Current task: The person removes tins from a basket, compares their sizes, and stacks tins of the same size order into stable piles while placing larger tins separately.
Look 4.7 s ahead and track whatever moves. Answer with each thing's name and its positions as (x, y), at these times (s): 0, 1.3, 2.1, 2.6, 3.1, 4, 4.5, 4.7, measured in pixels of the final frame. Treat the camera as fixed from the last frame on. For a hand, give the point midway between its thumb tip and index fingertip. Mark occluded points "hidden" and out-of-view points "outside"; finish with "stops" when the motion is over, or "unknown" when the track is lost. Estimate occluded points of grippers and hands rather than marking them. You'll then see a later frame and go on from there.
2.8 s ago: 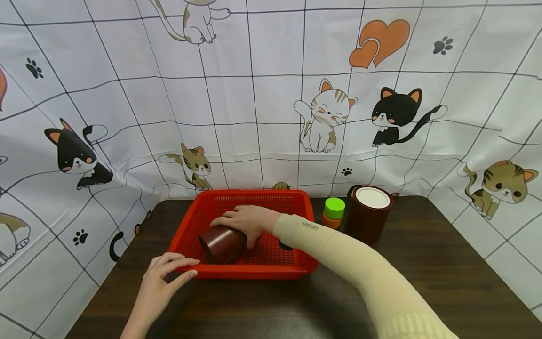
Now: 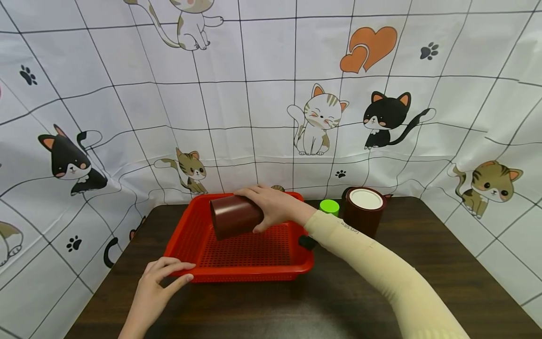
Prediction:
large brown tin with brown lid: (237, 216) (251, 213) (247, 217) (253, 222) (263, 228) (269, 229) stops
right hand: (240, 212) (257, 209) (253, 209) (256, 212) (252, 215) (256, 215) (265, 210) (265, 212)

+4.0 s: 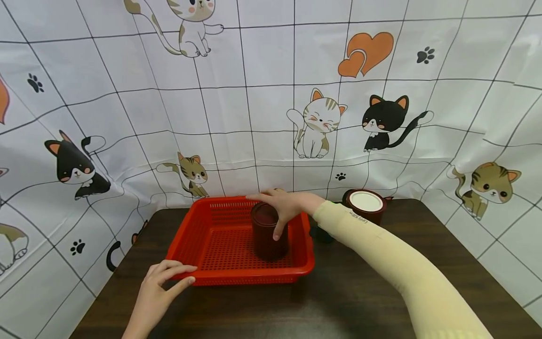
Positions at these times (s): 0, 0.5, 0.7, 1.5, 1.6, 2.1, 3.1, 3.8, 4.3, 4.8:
large brown tin with brown lid: (269, 232) (270, 231) (270, 231) (270, 213) (272, 210) (286, 198) (374, 173) (421, 171) (415, 194) (408, 210)
right hand: (256, 217) (265, 213) (265, 215) (268, 198) (270, 195) (287, 180) (378, 149) (426, 153) (419, 178) (411, 193)

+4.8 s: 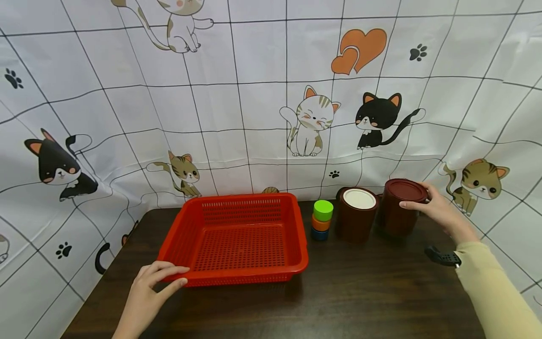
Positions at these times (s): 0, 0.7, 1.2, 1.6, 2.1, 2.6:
large brown tin with brown lid: (401, 207) (396, 217) (394, 215) (393, 215) (393, 214) hidden
right hand: (404, 191) (397, 200) stops

